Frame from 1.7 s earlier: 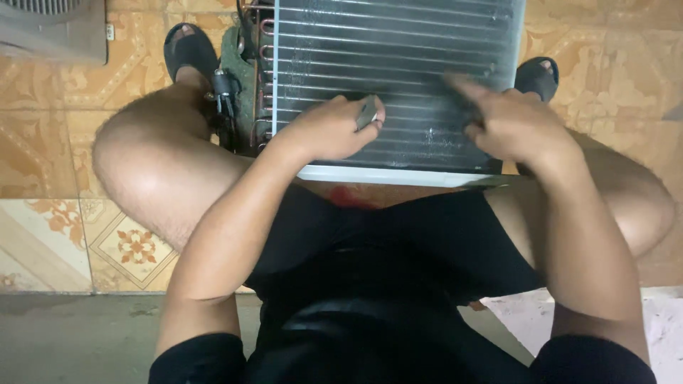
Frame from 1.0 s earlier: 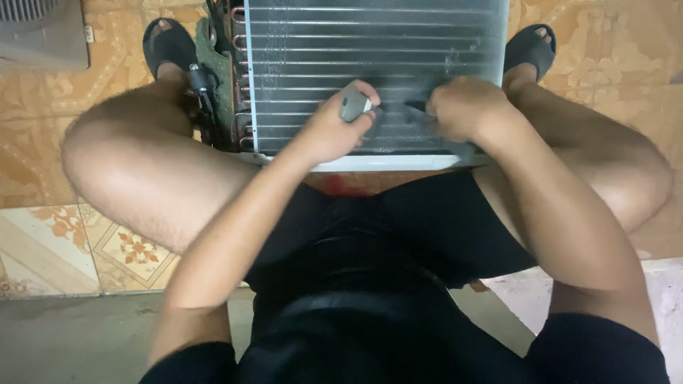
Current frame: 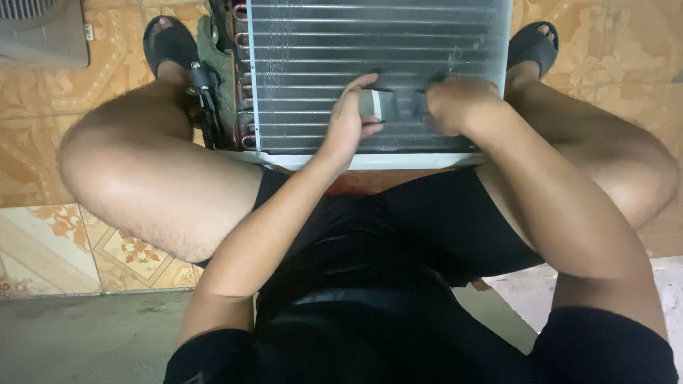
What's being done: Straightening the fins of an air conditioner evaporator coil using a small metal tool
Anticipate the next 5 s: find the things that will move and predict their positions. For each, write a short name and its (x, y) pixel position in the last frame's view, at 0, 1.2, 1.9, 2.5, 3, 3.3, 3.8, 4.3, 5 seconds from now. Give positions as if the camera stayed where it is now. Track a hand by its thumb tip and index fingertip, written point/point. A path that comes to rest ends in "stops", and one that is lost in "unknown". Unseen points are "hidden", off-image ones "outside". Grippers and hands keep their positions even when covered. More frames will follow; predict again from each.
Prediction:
small metal fin tool with gray handle: (386, 106) (391, 124) (391, 125) (392, 126) (394, 131) (393, 132) (392, 136) (392, 137) (391, 142)
left hand: (358, 88)/(378, 75) (383, 142)/(376, 126) (380, 148)/(378, 132) (379, 151)/(377, 128) (385, 152)/(380, 132) (384, 154)/(380, 140) (385, 155)/(382, 150) (386, 152)/(384, 140) (383, 156)/(380, 153)
right hand: (438, 116)/(445, 112) (418, 114)/(436, 127) (422, 119)/(435, 125) (423, 122)/(433, 130) (420, 124)/(432, 135) (424, 129)/(436, 142) (423, 134)/(434, 145) (422, 133)/(433, 145) (419, 137)/(429, 146)

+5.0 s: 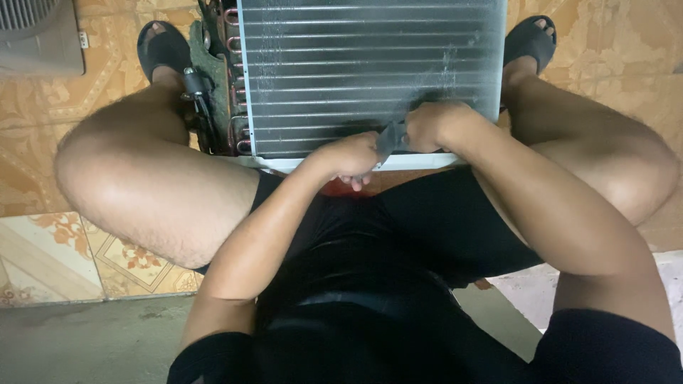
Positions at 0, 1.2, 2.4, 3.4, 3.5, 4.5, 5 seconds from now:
small metal fin tool with gray handle: (387, 142) (388, 145) (385, 141) (384, 134) (383, 134) (383, 128) (384, 128)
left hand: (379, 156)/(377, 153) (384, 155)/(386, 147) (372, 159)/(370, 157) (368, 152)/(370, 156) (367, 153)/(369, 155) (368, 147)/(367, 143) (367, 150)/(370, 143)
right hand: (416, 136)/(425, 145) (413, 138)/(422, 150) (413, 132)/(424, 145) (414, 127)/(423, 139) (415, 126)/(423, 138) (411, 120)/(421, 131) (408, 120)/(419, 133)

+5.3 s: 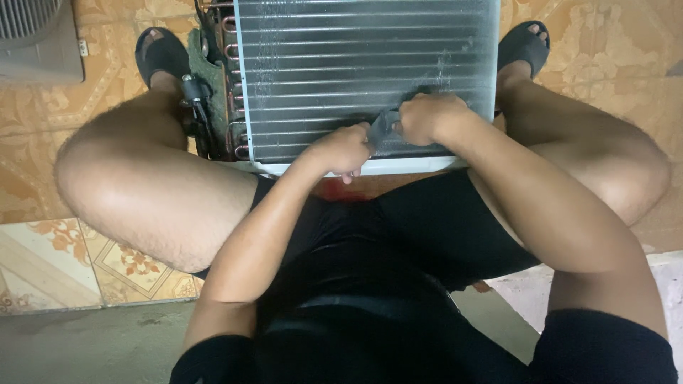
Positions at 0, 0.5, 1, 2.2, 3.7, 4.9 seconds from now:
small metal fin tool with gray handle: (380, 131) (379, 131) (379, 129) (374, 127) (378, 113) (376, 125)
left hand: (366, 151)/(367, 145) (365, 151)/(365, 146) (366, 149)/(367, 144) (359, 133)/(362, 122) (366, 93)/(380, 103) (363, 126)/(384, 106)
right hand: (408, 123)/(419, 135) (407, 125)/(419, 136) (405, 125)/(417, 136) (405, 118)/(422, 132) (402, 102)/(424, 109) (398, 123)/(415, 126)

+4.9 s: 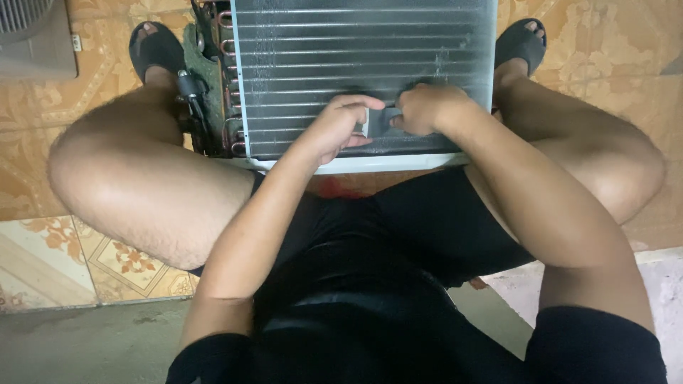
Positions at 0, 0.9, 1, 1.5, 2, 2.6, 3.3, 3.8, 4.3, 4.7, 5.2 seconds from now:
small metal fin tool with gray handle: (376, 122) (376, 124) (376, 125) (378, 127) (378, 128) (377, 131) (378, 135) stops
left hand: (363, 123)/(384, 103) (367, 122)/(385, 104) (367, 122)/(386, 104) (370, 124)/(389, 108) (369, 125)/(389, 112) (365, 127)/(385, 114) (367, 132)/(386, 119) stops
right hand: (398, 120)/(415, 123) (402, 120)/(416, 129) (399, 121)/(415, 130) (399, 125)/(413, 134) (402, 134)/(423, 137) (397, 133)/(418, 137) (402, 133)/(416, 139) (400, 133)/(413, 140) (404, 137)/(416, 145) (407, 137)/(413, 146) (401, 137)/(414, 145)

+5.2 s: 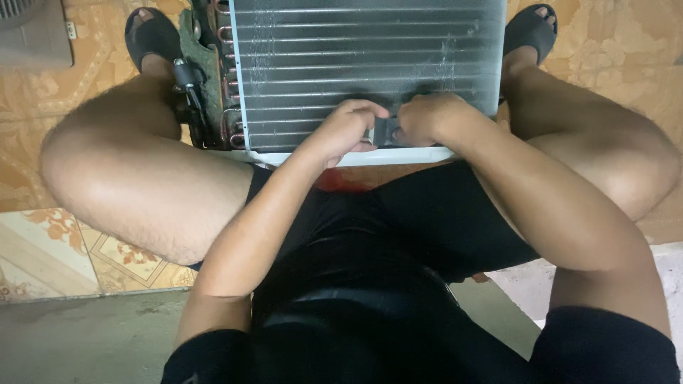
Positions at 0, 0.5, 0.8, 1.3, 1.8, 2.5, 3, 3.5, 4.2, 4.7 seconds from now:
right hand: (404, 130)/(417, 138) (398, 134)/(413, 141) (402, 131)/(415, 140) (407, 130)/(416, 142) (407, 129)/(419, 140) (402, 127)/(418, 140) (398, 123)/(415, 137) (389, 128)/(407, 139) (398, 123)/(413, 131) (396, 128)/(414, 136)

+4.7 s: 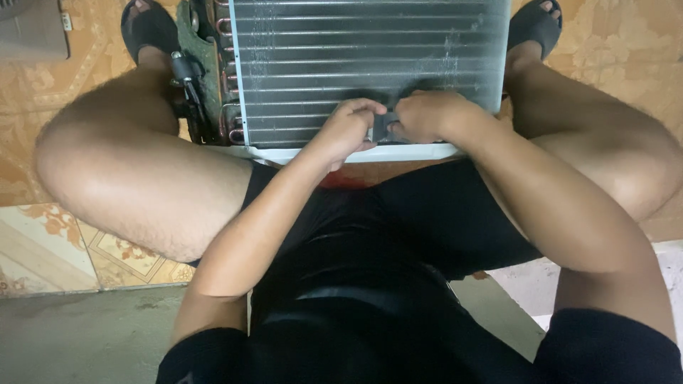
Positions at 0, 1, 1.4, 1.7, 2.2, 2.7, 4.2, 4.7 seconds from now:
left hand: (369, 118)/(385, 109) (371, 123)/(388, 112) (374, 121)/(391, 113) (370, 124)/(386, 113) (368, 124)/(387, 110) (369, 126)/(387, 114) (370, 126)/(386, 118) (366, 132)/(381, 124)

